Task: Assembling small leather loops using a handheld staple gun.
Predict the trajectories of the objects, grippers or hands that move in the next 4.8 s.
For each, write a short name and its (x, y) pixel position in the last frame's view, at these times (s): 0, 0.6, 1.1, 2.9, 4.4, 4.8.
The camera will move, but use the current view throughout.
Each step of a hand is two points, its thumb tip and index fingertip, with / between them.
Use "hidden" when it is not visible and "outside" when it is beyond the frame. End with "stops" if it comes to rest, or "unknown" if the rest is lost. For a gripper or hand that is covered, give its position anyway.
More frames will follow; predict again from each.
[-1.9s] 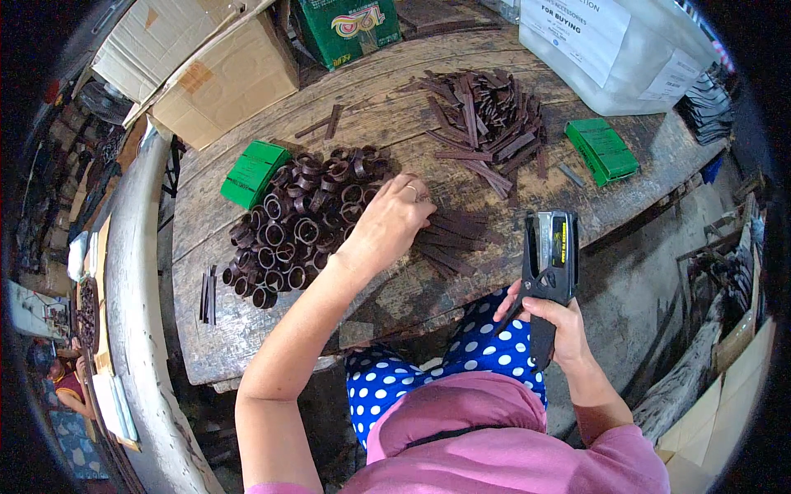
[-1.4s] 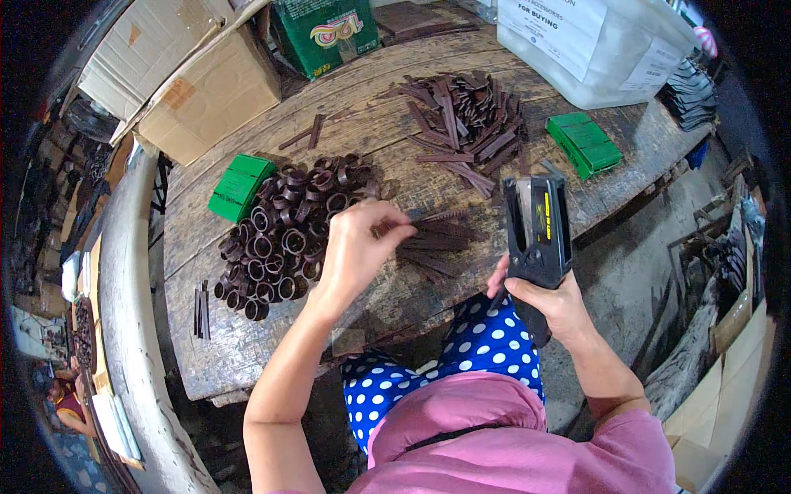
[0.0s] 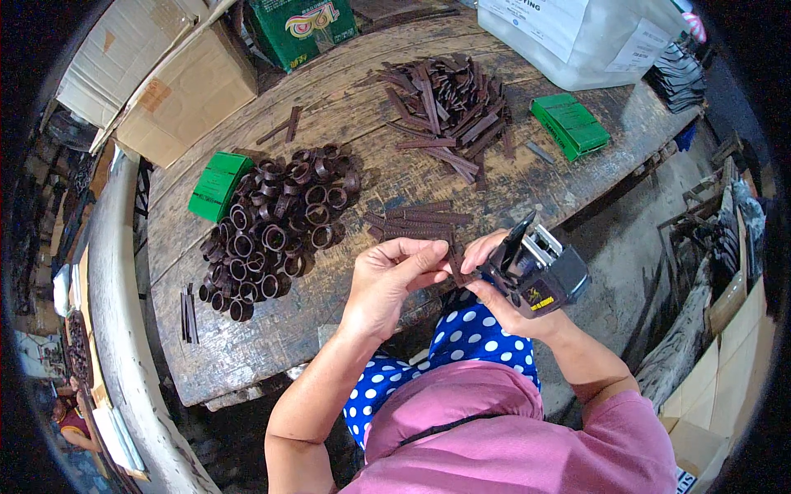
black staple gun: (536, 272) (504, 231) (499, 232) (486, 307) (521, 255) (513, 253)
left hand: (436, 248)/(440, 246) (443, 262)/(443, 258) (444, 269)/(442, 259) (401, 294)/(473, 292) (394, 236)/(395, 226) (395, 237)/(396, 220)
right hand: (470, 285)/(471, 255) (464, 276)/(469, 250) (461, 276)/(468, 253) (441, 368)/(440, 348) (504, 298)/(486, 280) (491, 293)/(478, 279)

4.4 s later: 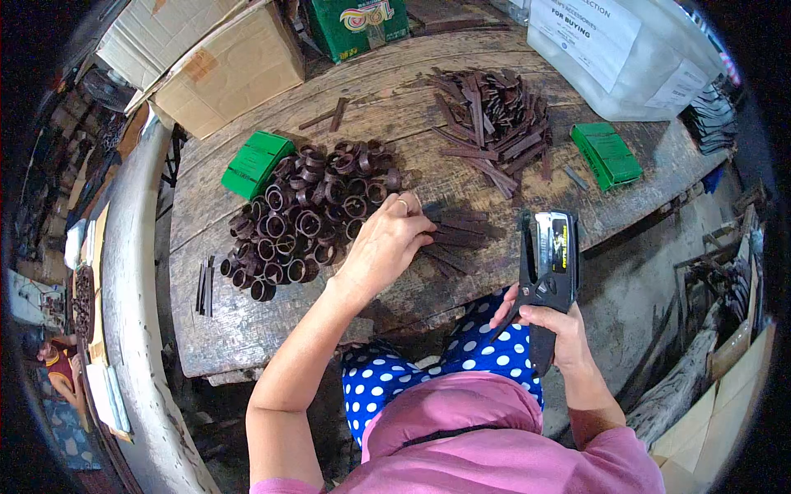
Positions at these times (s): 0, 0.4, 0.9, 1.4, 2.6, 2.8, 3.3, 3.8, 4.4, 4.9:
black staple gun: (548, 274) (540, 271) (551, 254) (556, 224) (533, 259) (524, 250) (524, 248) (526, 252) (492, 313) (494, 315)
brown leather strip: (455, 231) (458, 231) (467, 228) (488, 290) (463, 271) (466, 267) (472, 270) (469, 269) (447, 278) (455, 281)
left hand: (428, 240)/(429, 230) (428, 240)/(431, 224) (448, 253)/(447, 250) (472, 329)/(472, 328) (451, 273)/(455, 273) (452, 275)/(456, 273) (460, 280)/(460, 276) (458, 283)/(457, 272) (438, 294)/(437, 285) (442, 299)/(443, 291)
right hand: (527, 314)/(510, 294) (515, 307)/(504, 292) (512, 291)/(511, 271) (505, 261)/(514, 237) (475, 297)/(482, 276) (475, 288)/(484, 266) (477, 288)/(487, 267) (481, 293)/(493, 272) (523, 328)/(524, 285) (526, 329)/(527, 290)

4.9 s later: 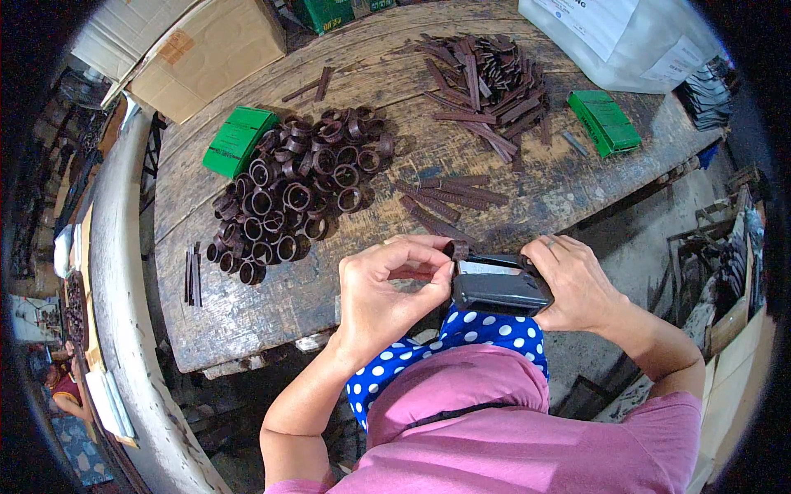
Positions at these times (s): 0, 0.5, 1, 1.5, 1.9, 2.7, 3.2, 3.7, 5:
black staple gun: (499, 285) (497, 319) (498, 281) (500, 281) (554, 253) (587, 206) (578, 200) (555, 250) (523, 224)
brown leather strip: (457, 251) (451, 287) (458, 232) (374, 166) hidden hidden hidden hidden hidden
brown leather strip: hidden hidden hidden hidden hidden (503, 224) (506, 267) (468, 261) (470, 242)
left hand: (446, 270)/(446, 261) (402, 249)/(466, 270) (420, 275)/(429, 216) (391, 169)/(390, 148) (384, 164)/(384, 149) (476, 256)/(468, 248) (483, 314)/(481, 301) (446, 239)/(447, 234) (460, 255)/(456, 252)
right hand: (533, 299)/(533, 258) (470, 365)/(474, 339) (464, 342)/(457, 312) (484, 325)/(468, 308) (531, 290)/(518, 270) (538, 236)/(542, 215) (523, 232)/(533, 210) (494, 282)/(500, 255) (477, 264)/(488, 232)

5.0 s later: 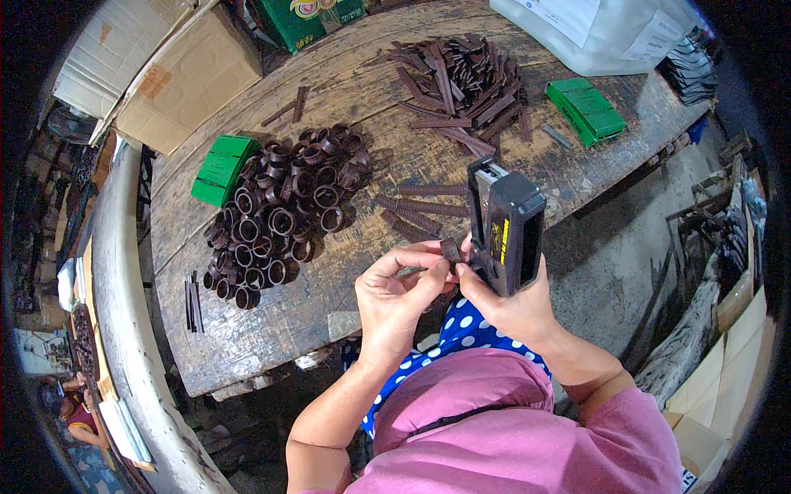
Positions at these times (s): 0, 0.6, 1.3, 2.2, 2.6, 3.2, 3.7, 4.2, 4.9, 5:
black staple gun: (504, 228) (482, 277) (476, 296) (489, 299) (513, 324) (474, 278) (491, 280) (544, 236) (552, 176) (547, 177)
brown leather strip: (451, 252) (420, 256) (428, 266) (443, 273) (491, 279) (415, 228) hidden hidden hidden hidden
brown leather strip: hidden hidden hidden hidden hidden hidden hidden (426, 193) (475, 238) (471, 242)
left hand: (443, 266)/(439, 263) (411, 262)/(407, 260) (417, 287)/(415, 275) (364, 253)/(379, 260) (417, 294)/(496, 288) (381, 227)/(389, 198) (311, 161)/(300, 136) (400, 198)/(405, 181) (454, 275)/(452, 271) (452, 278)/(447, 275)
right hand: (461, 273)/(468, 240) (495, 314)/(503, 270) (516, 310)/(510, 268) (502, 323)/(507, 288) (455, 399)/(449, 365) (471, 325)/(451, 310) (488, 327)/(463, 314) (531, 276)/(507, 262) (494, 214)/(506, 190) (490, 214)/(500, 192)

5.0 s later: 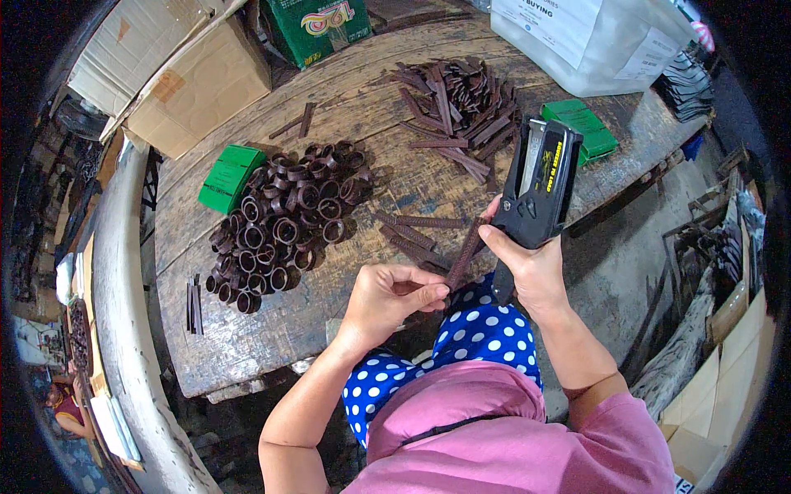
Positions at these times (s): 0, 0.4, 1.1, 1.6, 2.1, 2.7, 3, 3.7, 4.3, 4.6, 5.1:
black staple gun: (536, 195) (505, 201) (522, 245) (493, 228) (487, 235) (477, 288) (467, 304) (470, 304) (485, 329) (464, 299) (458, 301)
brown leather strip: (465, 256) (471, 283) (437, 258) (442, 252) (441, 254) (408, 267) (410, 272) (425, 274) (441, 294) (432, 236) (384, 236)
left hand: (446, 289)/(442, 288) (464, 311)/(459, 300) (419, 247)/(425, 247) (428, 261)/(431, 255) (433, 265)/(430, 260) (399, 271)/(397, 268) (399, 286)/(397, 279) (414, 295)/(412, 284) (387, 297)/(460, 301) (353, 302)/(423, 262) (389, 240)/(387, 212)
right hand: (482, 229)/(492, 209) (468, 249)/(471, 228) (452, 283)/(459, 256) (451, 274)/(460, 247) (450, 277)/(459, 254) (496, 319)/(496, 271) (505, 317)/(498, 274) (506, 313)/(501, 274) (443, 396)/(434, 328) (417, 360)/(421, 342) (444, 344)/(438, 330)

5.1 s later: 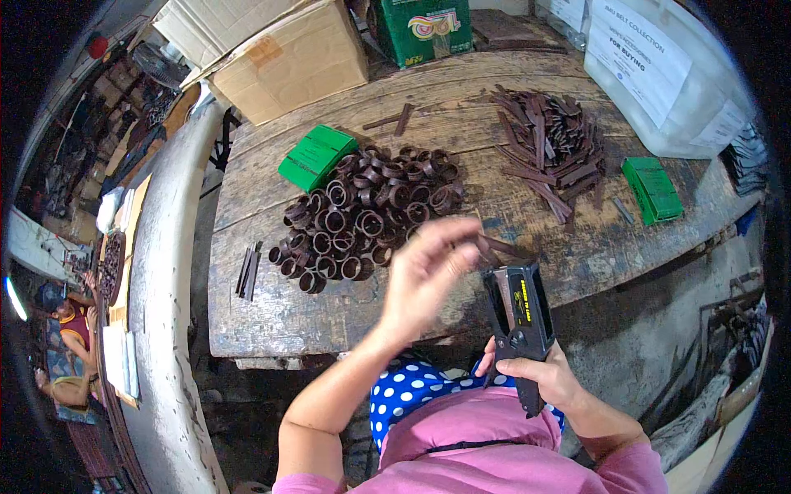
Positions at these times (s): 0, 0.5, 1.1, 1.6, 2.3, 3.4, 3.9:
black staple gun: (520, 327) (588, 306) (610, 273) (604, 241) (587, 286) (567, 259) (543, 294)
brown leather strip: (509, 247) (509, 247) (544, 249) (539, 294) (509, 272) (520, 268) (494, 264)
left hand: (475, 256)/(477, 228) (471, 213)/(485, 195) (515, 273)/(512, 273) (516, 330)/(513, 326) (496, 252)/(496, 249) (507, 275)/(507, 274) (484, 272)/(481, 264)
right hand: (498, 365)/(494, 350) (561, 340)/(555, 323) (568, 298)/(572, 282) (558, 265)/(566, 251) (531, 298)/(545, 269) (524, 288)/(537, 266) (537, 331)/(556, 289)

